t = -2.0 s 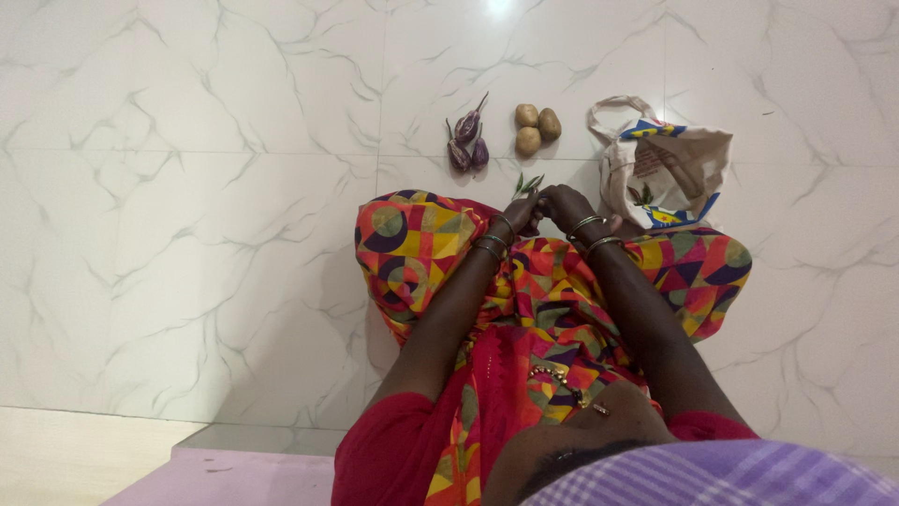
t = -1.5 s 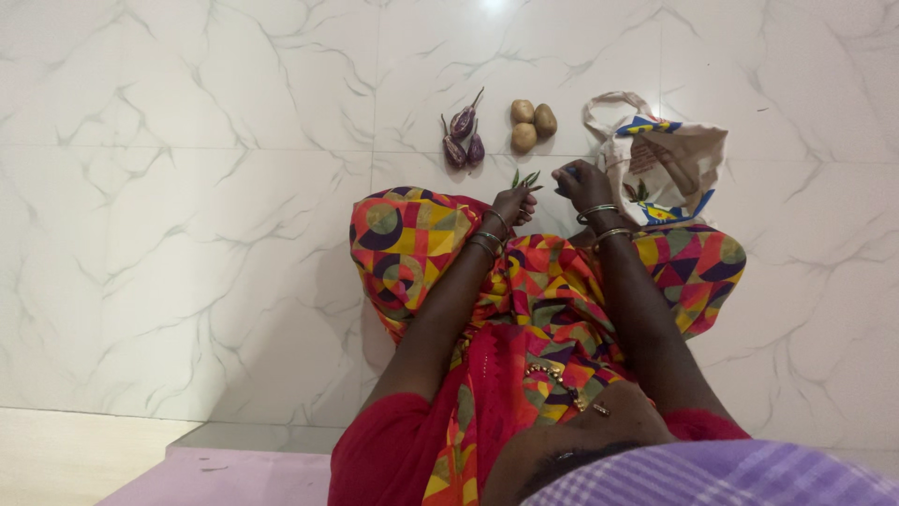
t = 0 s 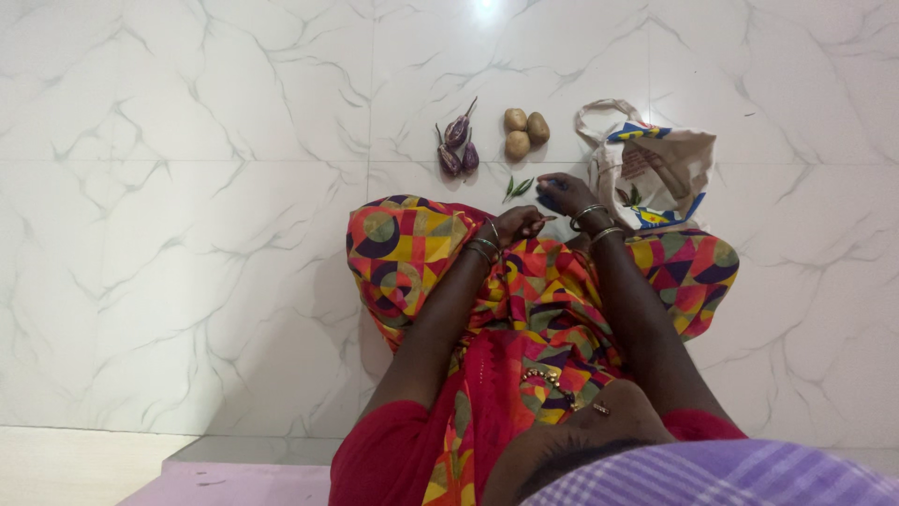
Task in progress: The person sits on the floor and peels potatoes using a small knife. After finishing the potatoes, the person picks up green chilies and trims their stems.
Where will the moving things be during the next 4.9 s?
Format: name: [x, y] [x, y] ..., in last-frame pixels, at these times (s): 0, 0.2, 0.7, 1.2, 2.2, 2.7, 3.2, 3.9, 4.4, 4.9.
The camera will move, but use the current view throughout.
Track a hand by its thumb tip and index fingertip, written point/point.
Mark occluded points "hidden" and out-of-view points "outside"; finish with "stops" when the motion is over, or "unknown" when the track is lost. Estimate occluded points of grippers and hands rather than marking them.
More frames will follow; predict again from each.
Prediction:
green chili: [542, 219] [535, 205] [535, 206] [540, 205] [531, 201] [536, 205] [526, 201] [525, 195] hidden hidden
small bunch of green chilies: [629, 197] [629, 197] [629, 197] [629, 197] [629, 197] [629, 197] [629, 197] [636, 194] [641, 192] [574, 192]
left hand: [542, 214]/[539, 222] [535, 203]/[534, 215] [534, 201]/[539, 214] [538, 195]/[538, 214] [539, 205]/[539, 205] [539, 201]/[535, 205] [530, 199]/[524, 194] [530, 198]/[528, 192] [537, 194]/[534, 197] [540, 192]/[545, 197]
right hand: [540, 182]/[536, 181] [535, 203]/[528, 196] [540, 211]/[537, 203] [544, 203]/[554, 204] [533, 196]/[533, 192] [539, 211]/[542, 205] [624, 160]/[635, 163] [633, 173]/[636, 149] [642, 172]/[650, 160] [579, 185]/[577, 182]

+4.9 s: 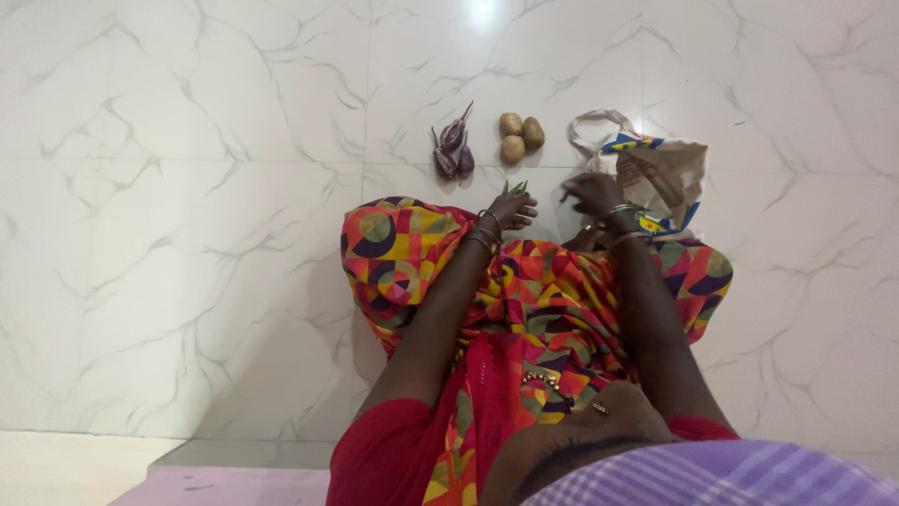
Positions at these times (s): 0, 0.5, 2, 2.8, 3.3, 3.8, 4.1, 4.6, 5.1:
small bunch of green chilies: [566, 195] [536, 205] [522, 205] [520, 205] [522, 199] [516, 195] [521, 198] [525, 203] [527, 203]
left hand: [532, 196]/[537, 201] [539, 208]/[542, 206] [528, 208]/[524, 199] [523, 201]/[519, 196] [520, 188]/[523, 190] [522, 188]/[522, 190] [527, 193]/[528, 195] [532, 200]/[534, 205] [530, 195]/[529, 208]
right hand: [570, 189]/[568, 187] [537, 192]/[536, 194] [525, 206]/[521, 198] [524, 207]/[537, 211] [529, 197]/[536, 208] [520, 193]/[525, 189] [524, 193]/[530, 187] [525, 198]/[524, 195] [528, 208]/[531, 205]

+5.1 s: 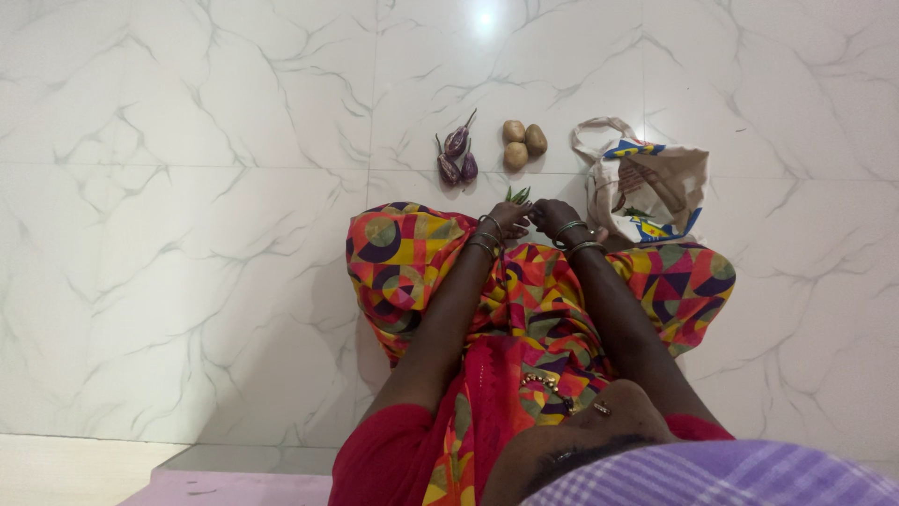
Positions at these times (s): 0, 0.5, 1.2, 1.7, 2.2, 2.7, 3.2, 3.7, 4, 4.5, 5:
slender green chili: hidden hidden hidden hidden hidden [632, 216] [632, 216] [627, 211] [624, 209] [618, 208] [537, 216]
right hand: [531, 217]/[533, 214] [524, 214]/[533, 213] [540, 202]/[548, 206] [528, 206]/[530, 198] [527, 213]/[526, 203] [553, 194]/[555, 188] [633, 164]/[648, 177] [608, 181]/[629, 175] [615, 181]/[638, 169] [614, 189]/[622, 179] [536, 223]/[540, 223]

